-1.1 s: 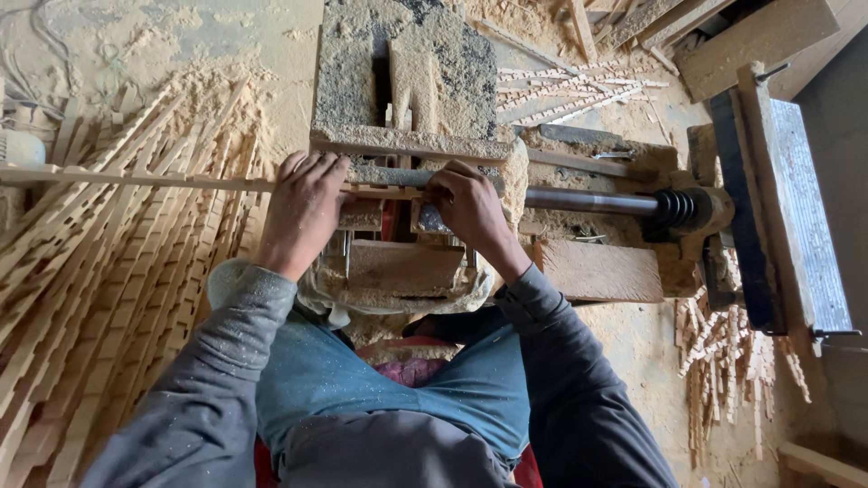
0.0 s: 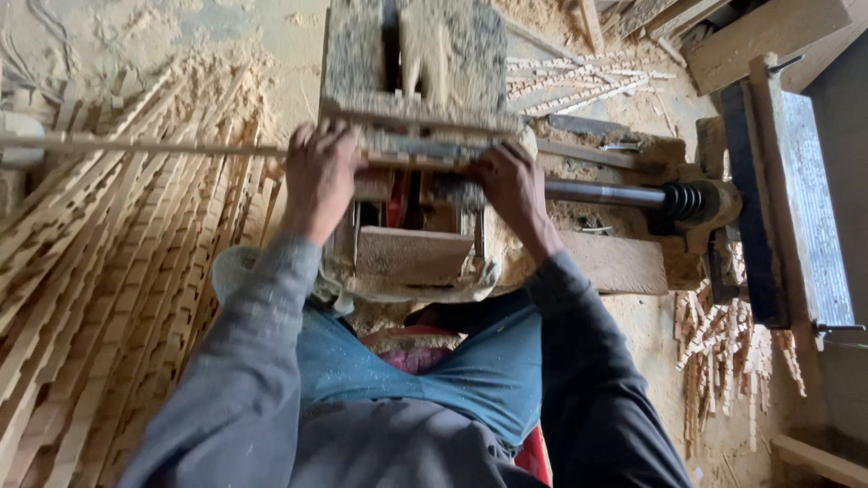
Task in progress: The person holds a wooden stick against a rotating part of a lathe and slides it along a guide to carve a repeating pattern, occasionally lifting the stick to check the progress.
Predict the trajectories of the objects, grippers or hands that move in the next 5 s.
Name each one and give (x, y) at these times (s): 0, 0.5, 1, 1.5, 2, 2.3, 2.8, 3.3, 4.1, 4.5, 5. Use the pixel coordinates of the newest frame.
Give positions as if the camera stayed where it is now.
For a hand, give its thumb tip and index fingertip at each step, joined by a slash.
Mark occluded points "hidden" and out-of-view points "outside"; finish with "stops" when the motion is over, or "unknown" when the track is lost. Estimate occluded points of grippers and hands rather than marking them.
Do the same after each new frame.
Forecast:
long notched wooden stick: (197, 149) (215, 162) (225, 142) (258, 150) (272, 169) (278, 136) (304, 125) (331, 176) (370, 156) (404, 181) (405, 158)
sawdust-covered sliding table with guide fence: (414, 79) (413, 90) (414, 63) (415, 74) (417, 90) (413, 59) (418, 51) (414, 94) (418, 73) (421, 92) (418, 69)
left hand: (361, 160)/(354, 140) (370, 185)/(354, 148) (362, 150)/(354, 135) (365, 150)/(356, 140) (369, 168)/(357, 153) (361, 136)/(355, 122) (367, 129)/(359, 111) (370, 171)/(354, 155) (364, 149)/(361, 135) (371, 168)/(359, 152) (364, 146)/(360, 132)
right hand: (463, 163)/(478, 166) (464, 194)/(499, 194) (466, 167)/(511, 139) (508, 175)/(558, 159) (537, 191)/(587, 164) (528, 167)/(579, 140) (567, 162)/(618, 139) (510, 197)/(558, 165) (553, 180)/(601, 154) (590, 201)/(642, 172) (591, 143)/(643, 97)

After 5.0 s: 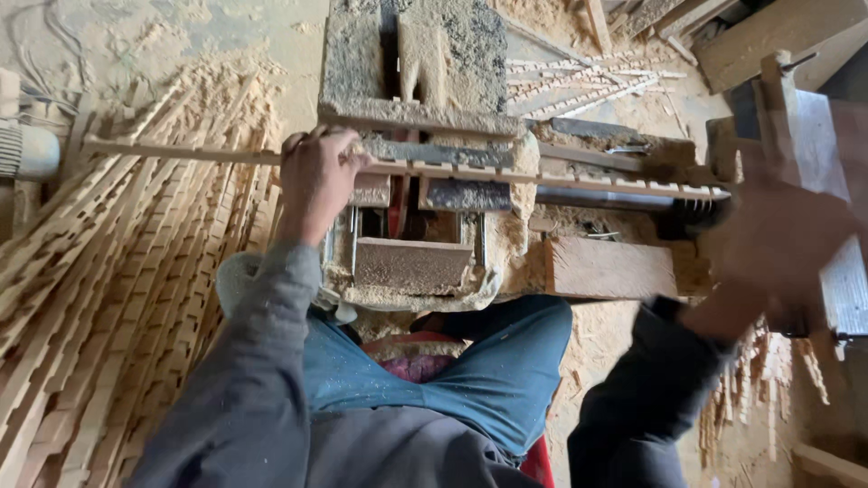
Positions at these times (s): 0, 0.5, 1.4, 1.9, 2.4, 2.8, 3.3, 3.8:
long notched wooden stick: (404, 168) (398, 192) (448, 183) (498, 163) (544, 171) (563, 201) (569, 208) (600, 181)
sawdust-covered sliding table with guide fence: (416, 79) (416, 104) (416, 91) (417, 66) (418, 72) (416, 98) (418, 95) (414, 73)
left hand: (362, 156)/(358, 143) (370, 182)/(355, 166) (368, 173)/(354, 153) (368, 146)/(356, 143) (361, 147)/(358, 138) (365, 180)/(355, 161) (365, 178)/(355, 157) (368, 150)/(353, 135)
right hand: (594, 153)/(648, 106) (535, 211)/(554, 156) (481, 203)/(508, 164) (520, 171)/(565, 143) (553, 180)/(606, 148) (596, 206)/(644, 175) (505, 213)/(530, 203) (536, 185)/(570, 195)

